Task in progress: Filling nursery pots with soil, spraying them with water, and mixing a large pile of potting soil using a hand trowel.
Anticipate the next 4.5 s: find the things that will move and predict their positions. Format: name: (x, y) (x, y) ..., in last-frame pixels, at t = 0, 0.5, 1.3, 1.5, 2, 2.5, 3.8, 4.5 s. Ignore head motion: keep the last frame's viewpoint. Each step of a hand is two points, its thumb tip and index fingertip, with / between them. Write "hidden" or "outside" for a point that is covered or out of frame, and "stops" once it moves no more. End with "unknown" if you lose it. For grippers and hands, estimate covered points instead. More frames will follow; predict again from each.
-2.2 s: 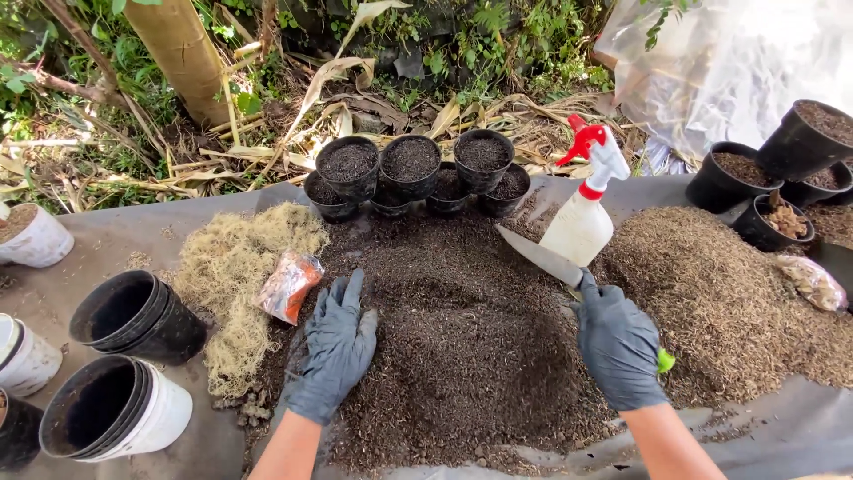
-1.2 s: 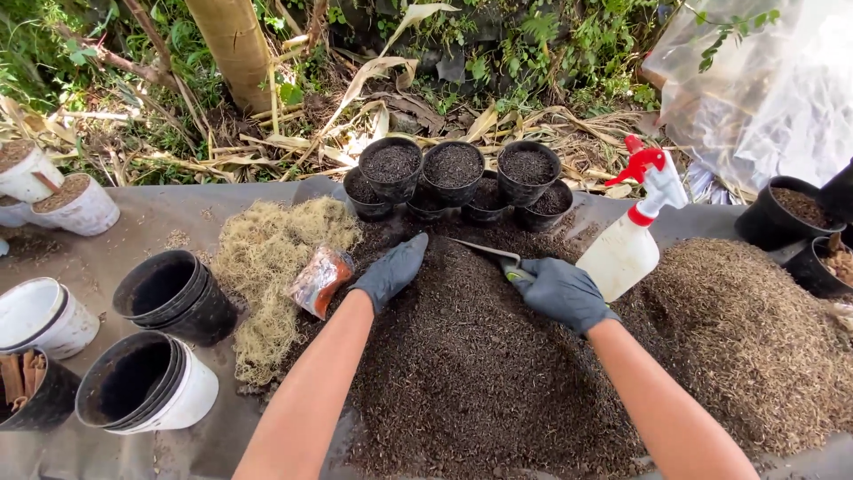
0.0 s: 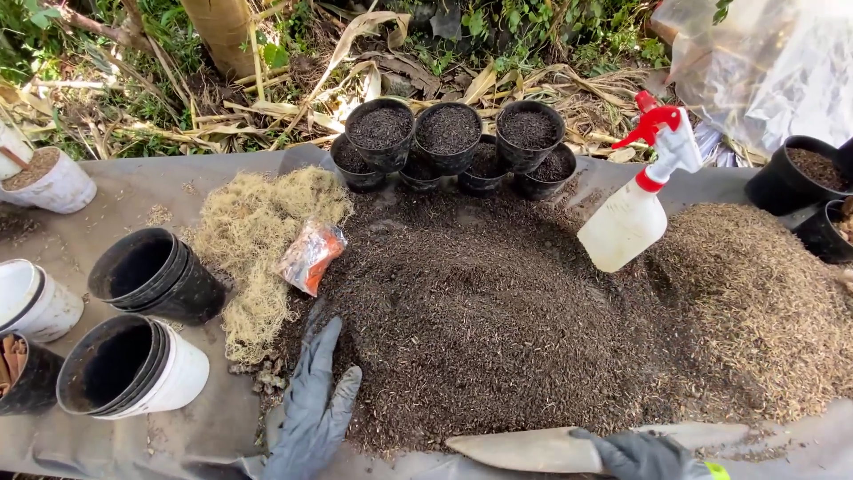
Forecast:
metal hand trowel with green handle: (554, 452) (519, 332) (536, 334) (627, 408) (546, 327) (585, 293) (587, 246) (514, 250)
left hand: (356, 371)/(335, 317) (382, 337)/(378, 284) (363, 371)/(339, 317) (372, 396)/(319, 340) (399, 372)/(350, 320) (388, 293)/(355, 261) (392, 254)/(390, 240) (398, 255)/(414, 236)
right hand: (619, 419)/(599, 386) (569, 346)/(544, 323) (570, 368)/(566, 347) (667, 422)/(660, 393) (590, 339)/(578, 324) (595, 328)/(605, 339) (605, 286)/(621, 259) (548, 299)/(549, 309)

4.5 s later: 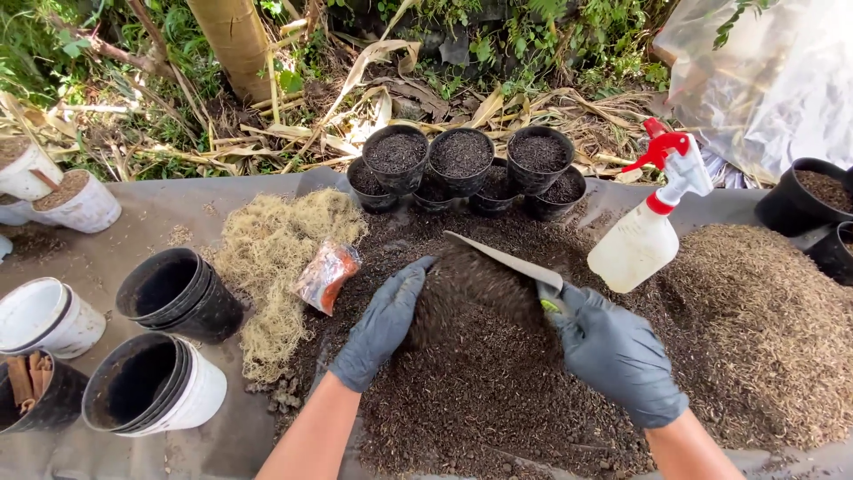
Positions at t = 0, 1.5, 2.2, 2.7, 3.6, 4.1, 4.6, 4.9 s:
metal hand trowel with green handle: (530, 271) (571, 366) (537, 259) (580, 288) (569, 477) (518, 357) (432, 431) (516, 323)
left hand: (417, 275)/(431, 256) (432, 335)/(440, 291) (462, 234)/(468, 228) (424, 277)/(439, 258) (417, 294)/(431, 271) (387, 279)/(421, 271) (381, 277)/(419, 271) (389, 284)/(414, 265)
right hand: (565, 320)/(566, 329) (633, 375)/(609, 356) (556, 294)/(561, 278) (618, 324)/(614, 292) (641, 477)/(598, 445) (550, 396)/(561, 377) (491, 430)/(476, 411) (537, 360)/(556, 357)

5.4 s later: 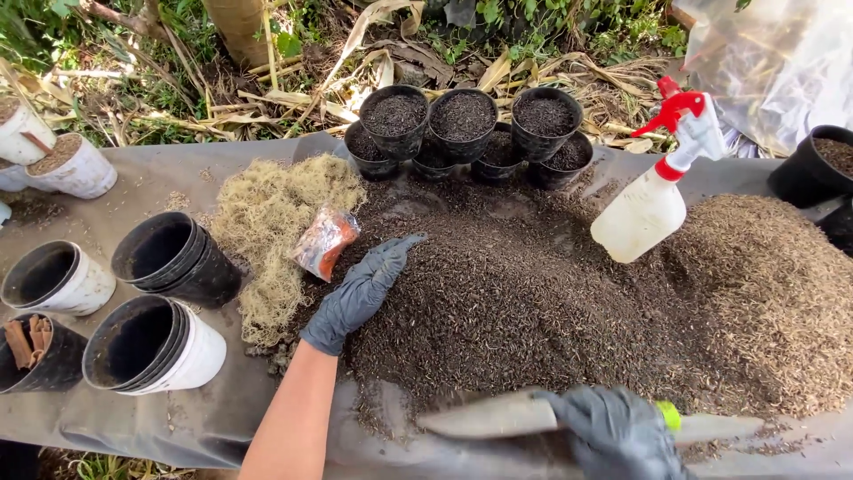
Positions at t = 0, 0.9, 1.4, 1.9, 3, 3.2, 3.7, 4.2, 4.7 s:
metal hand trowel with green handle: (514, 416) (613, 361) (720, 332) (666, 345) (551, 249) (534, 231) (532, 288) (535, 213) (551, 234)
left hand: (404, 265)/(417, 239) (429, 373)/(360, 311) (399, 343)/(355, 288) (406, 347)/(344, 316) (461, 254)/(450, 215) (417, 238)/(412, 187) (378, 220)/(389, 204) (437, 190)/(435, 188) (446, 235)/(453, 225)
right hand: (573, 417)/(553, 396) (665, 350)/(631, 333) (725, 367)/(748, 367) (659, 376)/(679, 396) (570, 297)/(573, 270) (587, 277)/(568, 236) (582, 290)/(558, 273) (558, 240)/(570, 236) (588, 263)/(578, 240)

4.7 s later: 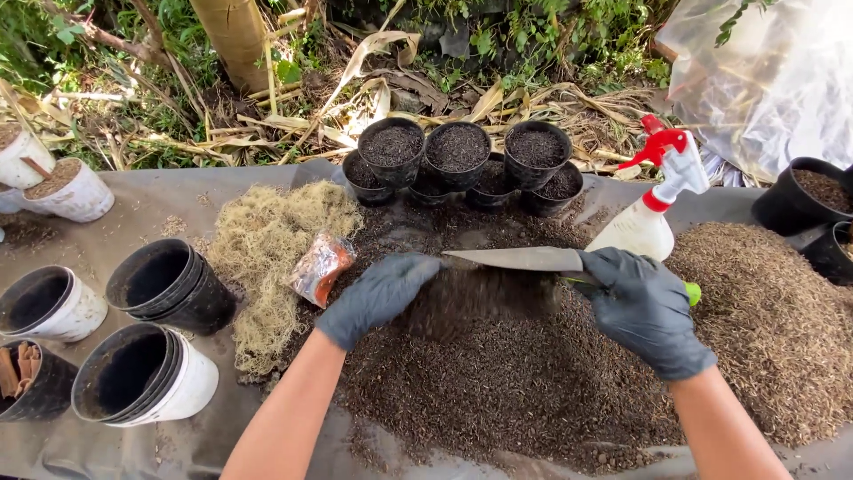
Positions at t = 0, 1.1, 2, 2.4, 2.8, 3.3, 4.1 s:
metal hand trowel with green handle: (544, 260) (552, 390) (585, 269) (587, 281) (535, 265) (540, 318) (535, 365)
left hand: (442, 261)/(449, 250) (358, 368)/(350, 326) (408, 313)/(383, 247) (409, 269)/(404, 243) (411, 259)/(431, 243) (399, 286)/(405, 266) (382, 335)/(385, 316)
right hand: (580, 288)/(571, 266) (619, 405)/(584, 371) (609, 304)/(627, 308) (606, 316)/(611, 326) (555, 306)/(556, 297) (613, 318)/(571, 289) (608, 380)/(567, 342)

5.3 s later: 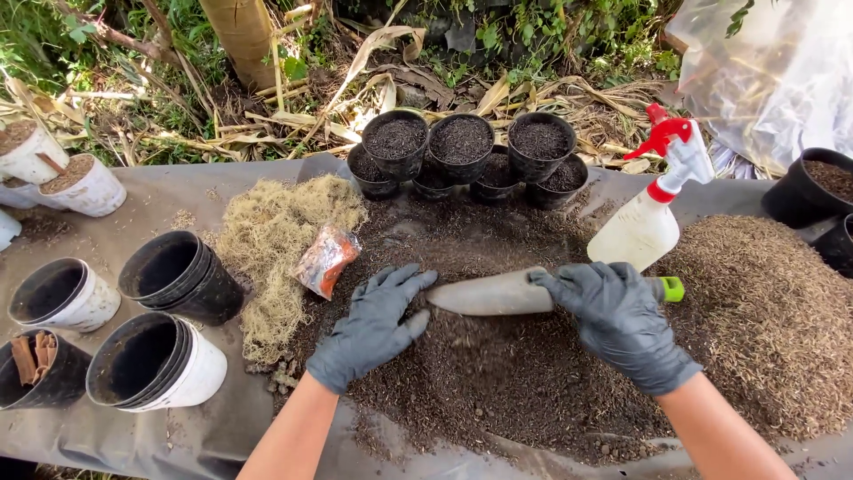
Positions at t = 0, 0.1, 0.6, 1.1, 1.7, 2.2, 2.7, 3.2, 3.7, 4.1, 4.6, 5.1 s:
metal hand trowel with green handle: (517, 293) (541, 304) (701, 353) (592, 284) (592, 297) (578, 432) (504, 340) (610, 277) (574, 277) (530, 225) (533, 237) (558, 312)
left hand: (430, 310)/(440, 278) (418, 331)/(431, 291) (370, 379)/(316, 327) (417, 313)/(411, 270) (400, 322)/(416, 287) (336, 365)/(340, 332) (336, 356)/(333, 324) (377, 354)/(325, 310) (438, 294)/(407, 249) (427, 234)/(413, 219) (433, 230)/(434, 232) (416, 345)/(422, 292)
right hand: (593, 296)/(562, 266) (621, 303)/(576, 274) (720, 388)/(724, 387) (608, 327)/(618, 324) (646, 301)/(615, 276) (629, 457)/(605, 408) (559, 366)/(559, 352) (628, 316)/(642, 315) (590, 322)/(586, 310) (559, 255)/(562, 244) (568, 261)/(562, 247) (625, 316)/(581, 296)

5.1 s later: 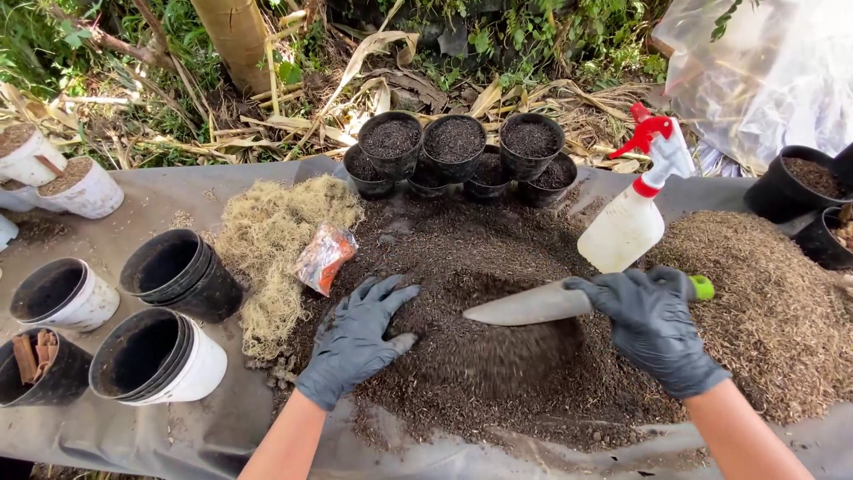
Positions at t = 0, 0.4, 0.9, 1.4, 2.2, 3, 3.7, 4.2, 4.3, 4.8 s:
metal hand trowel with green handle: (552, 303) (620, 367) (530, 331) (626, 403) (672, 347) (545, 229) (534, 281) (630, 319) (632, 340) (551, 336)
left hand: (415, 337)/(420, 286) (371, 353)/(360, 308) (366, 366)/(363, 325) (440, 415)/(370, 312) (408, 387)/(344, 305) (442, 226)/(429, 207) (453, 316)/(450, 262) (392, 351)/(386, 297) (384, 365)/(359, 306) (417, 360)/(380, 293)
right hand: (617, 305)/(574, 287) (662, 407)/(672, 374) (591, 348)/(558, 321) (672, 404)/(640, 375) (684, 371)/(696, 396) (571, 253)/(574, 245) (591, 273)/(557, 251) (668, 339)/(655, 318) (669, 372)/(669, 355) (599, 350)/(583, 328)

